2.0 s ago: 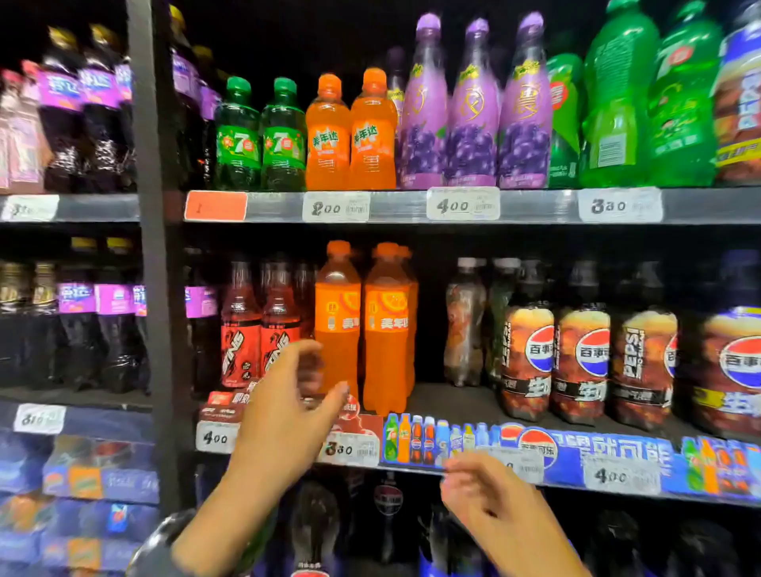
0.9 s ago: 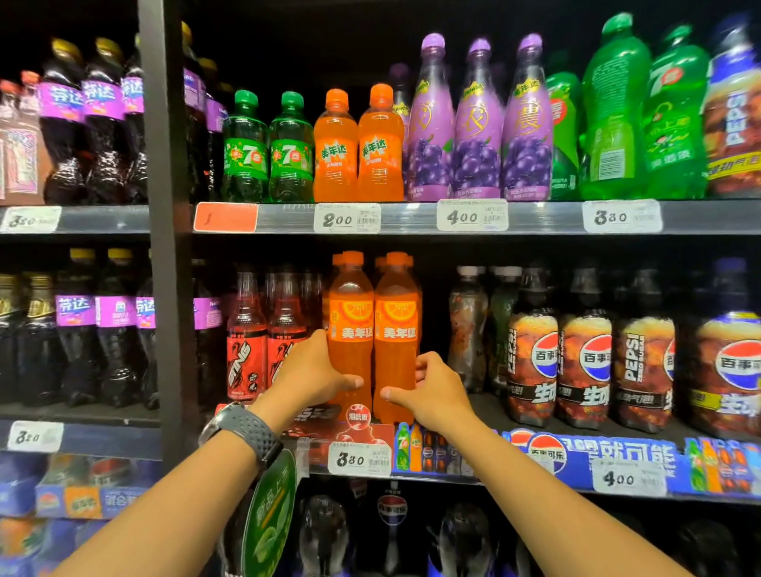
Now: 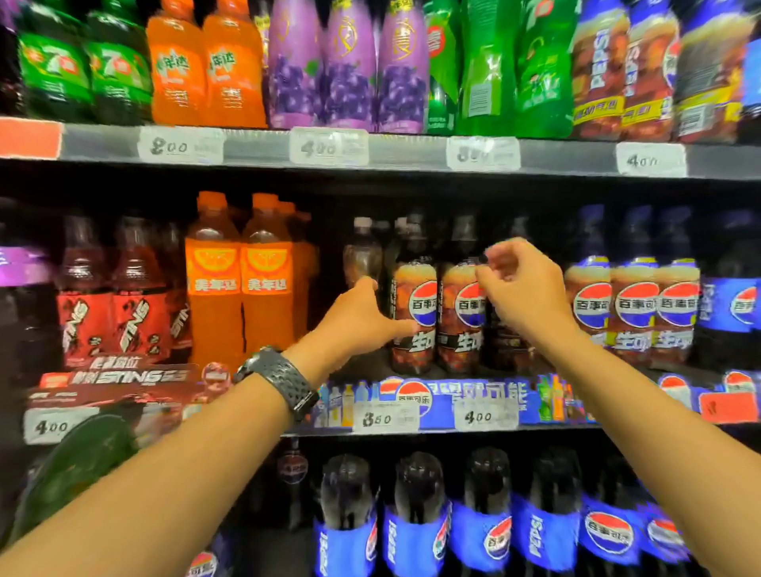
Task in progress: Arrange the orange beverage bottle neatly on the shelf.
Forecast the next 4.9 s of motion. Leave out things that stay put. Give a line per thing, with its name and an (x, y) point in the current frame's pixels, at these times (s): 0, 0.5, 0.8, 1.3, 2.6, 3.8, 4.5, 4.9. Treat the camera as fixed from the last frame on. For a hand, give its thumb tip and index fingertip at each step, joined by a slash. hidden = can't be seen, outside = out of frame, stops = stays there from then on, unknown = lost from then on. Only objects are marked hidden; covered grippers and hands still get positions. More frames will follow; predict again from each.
black-capped Pepsi bottle: (414, 297) (413, 298) (413, 298) (417, 298) (412, 299) (456, 294) stops
black-capped Pepsi bottle: (509, 327) (530, 301) (527, 302) (521, 300) (505, 299) (499, 297) stops
left hand: (422, 325)/(378, 283) (438, 336)/(399, 304) (427, 336)/(404, 309) (433, 280)/(404, 265) (430, 324)/(406, 294) (616, 266)/(575, 239) (623, 269)/(589, 255) (651, 243)/(625, 202)
right hand: (478, 267)/(484, 258) (458, 272)/(487, 267) (454, 271)/(487, 270) (522, 256)/(544, 249) (494, 318)/(510, 294) (643, 255)/(654, 234) (622, 268)/(630, 261) (693, 237)/(696, 217)

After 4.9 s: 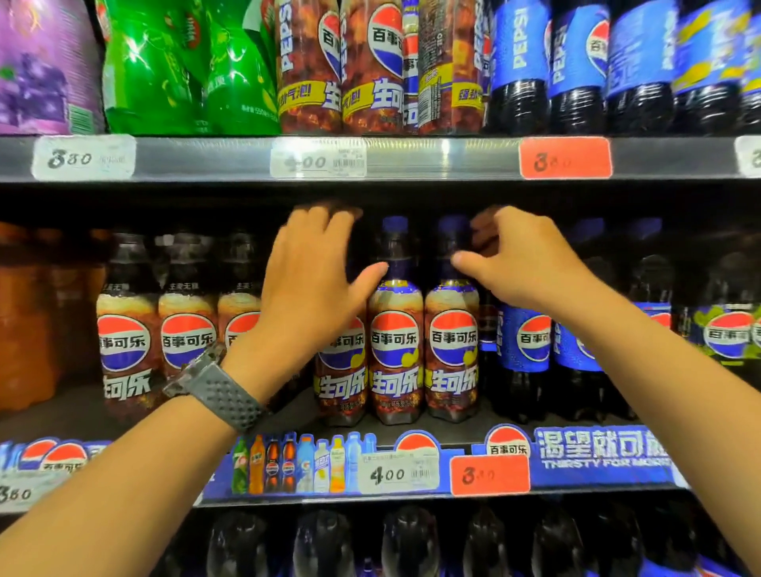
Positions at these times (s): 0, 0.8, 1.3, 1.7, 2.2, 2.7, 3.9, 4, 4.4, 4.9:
left hand: (382, 265)/(351, 213) (420, 304)/(420, 261) (537, 279)/(520, 232) (570, 273)/(516, 208) (555, 267)/(508, 264) (605, 250)/(555, 194) (756, 291)/(732, 217) (760, 287)/(733, 220) outside outside/(759, 31)
right hand: (452, 255)/(470, 229) (456, 275)/(482, 246) (637, 248)/(650, 231) (648, 269)/(688, 248) (635, 279)/(651, 254) (690, 240)/(691, 216) outside outside outside outside

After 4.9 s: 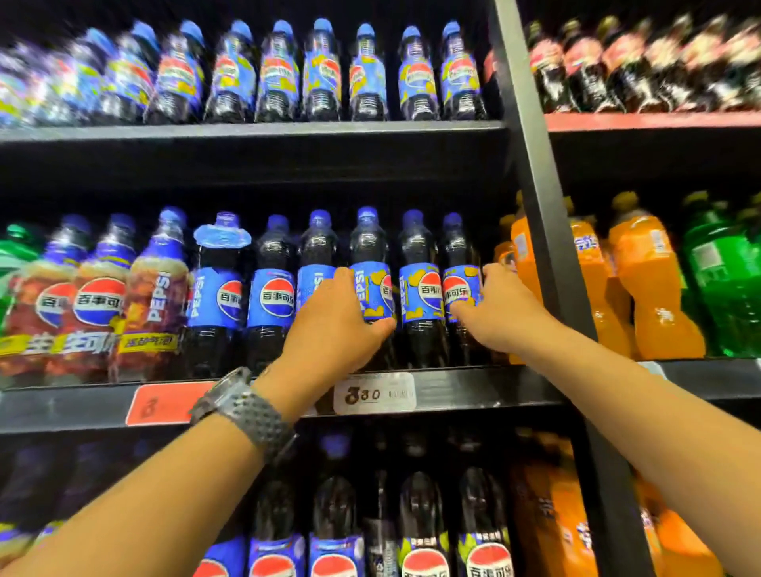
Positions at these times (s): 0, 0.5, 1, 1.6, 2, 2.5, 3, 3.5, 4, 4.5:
Pepsi bottle with blue and yellow label: (461, 292) (462, 290) (467, 288) (471, 293) (471, 303) stops
blue-label Pepsi bottle: (316, 283) (316, 283) (316, 283) (316, 283) (316, 283) (316, 283) (316, 283) (319, 299) stops
left hand: (395, 319)/(364, 291) (408, 310)/(355, 265) (395, 310)/(363, 290) (383, 271)/(359, 241) (395, 253)/(366, 210) (384, 257)/(365, 222) (365, 250)/(357, 220) (259, 241)/(254, 207) (299, 252)/(265, 223) (288, 244)/(273, 214)
right hand: (449, 304)/(470, 284) (447, 308)/(482, 298) (449, 309)/(468, 303) (434, 218)/(447, 183) (412, 235)/(430, 236) (413, 242)/(432, 229) (405, 243)/(431, 230) (297, 231)/(319, 203) (302, 247)/(322, 221) (303, 234)/(326, 213)

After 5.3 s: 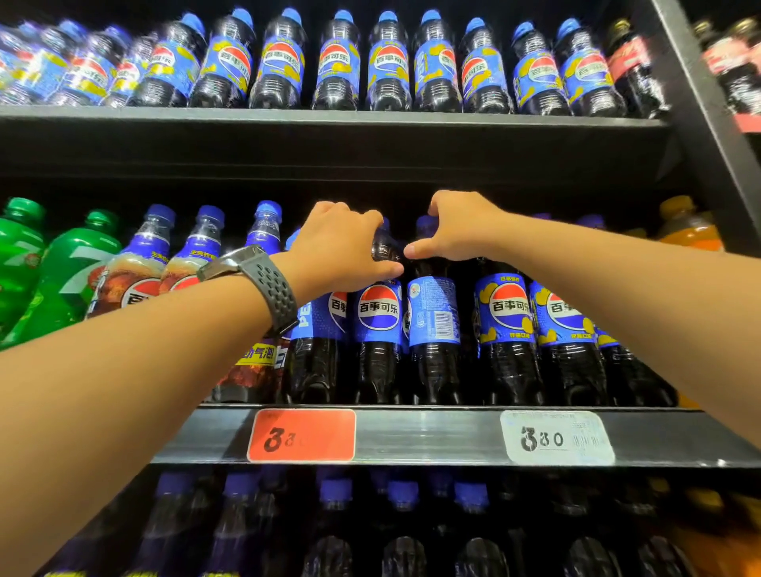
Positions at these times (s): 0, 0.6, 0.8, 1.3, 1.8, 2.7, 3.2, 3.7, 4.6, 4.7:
left hand: (405, 262)/(379, 225) (342, 271)/(319, 211) (353, 262)/(322, 210) (346, 257)/(322, 203) (347, 242)/(326, 214) (347, 258)/(332, 204) (353, 252)/(336, 213) (395, 233)/(366, 176) (395, 207)/(381, 206) (394, 207)/(378, 205)
right hand: (400, 252)/(431, 217) (401, 258)/(430, 218) (419, 257)/(438, 215) (413, 265)/(438, 222) (412, 259)/(435, 222) (395, 246)/(428, 220) (408, 245)/(431, 230) (402, 240)/(430, 212) (427, 213)/(438, 203) (425, 214)/(437, 201)

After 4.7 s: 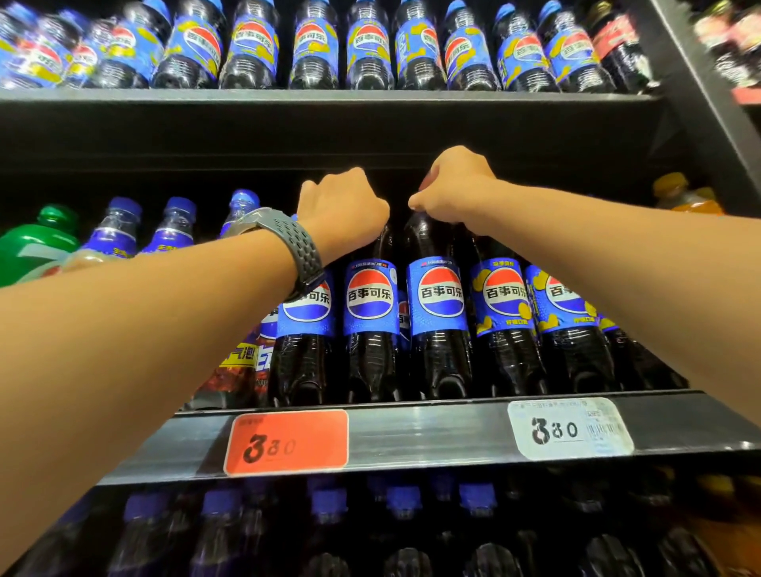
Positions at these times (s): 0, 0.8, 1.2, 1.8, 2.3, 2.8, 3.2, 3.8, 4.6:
blue-capped Pepsi bottle with cola-print label: (232, 357) (232, 357) (232, 357) (232, 357) (232, 357) (232, 357) (244, 307) (231, 306) (226, 306)
blue-capped Pepsi bottle with cola-print label: (170, 233) (170, 233) (170, 233) (170, 233) (170, 233) (170, 233) (163, 311) (161, 310) (159, 307)
left hand: (380, 193)/(363, 192) (511, 198)/(474, 196) (491, 193)/(467, 196) (487, 193)/(472, 200) (428, 164)/(427, 167) (233, 169)/(231, 153) (199, 229)/(176, 199) (202, 242)/(178, 213) (201, 227)/(179, 192)
right hand: (413, 199)/(425, 186) (539, 181)/(550, 168) (519, 200)/(542, 179) (523, 201)/(525, 195) (485, 174)/(482, 169) (268, 174)/(282, 170) (213, 204)/(248, 208) (204, 221)/(237, 215) (217, 224)/(241, 210)

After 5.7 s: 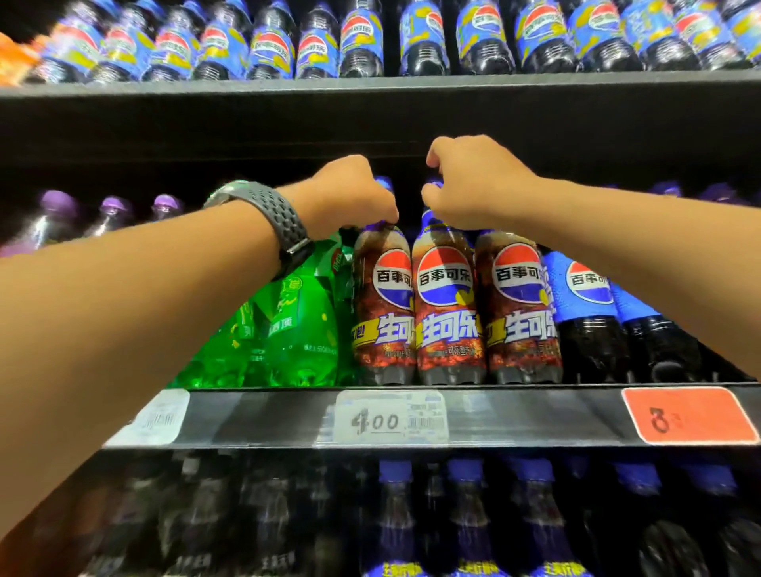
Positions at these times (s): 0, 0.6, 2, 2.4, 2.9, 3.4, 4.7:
blue-capped Pepsi bottle with cola-print label: (446, 289) (456, 289) (430, 307) (430, 307) (430, 307) (430, 307) hidden
large green 7Up bottle: (304, 307) (304, 307) (293, 296) (289, 298) (291, 296) (298, 295) (310, 329)
large green 7Up bottle: (220, 339) (220, 339) (218, 288) (222, 289) (222, 289) (226, 289) (258, 301)
left hand: (398, 218)/(371, 206) (401, 212)/(378, 201) (255, 219)/(241, 201) (260, 219)/(240, 205) (250, 218)/(241, 209) (222, 194)/(222, 200) (40, 205)/(58, 180)
right hand: (423, 185)/(434, 161) (418, 204)/(429, 163) (272, 227)/(317, 198) (280, 219)/(313, 200) (283, 210)/(310, 203) (286, 207)/(322, 186) (126, 181)/(155, 171)

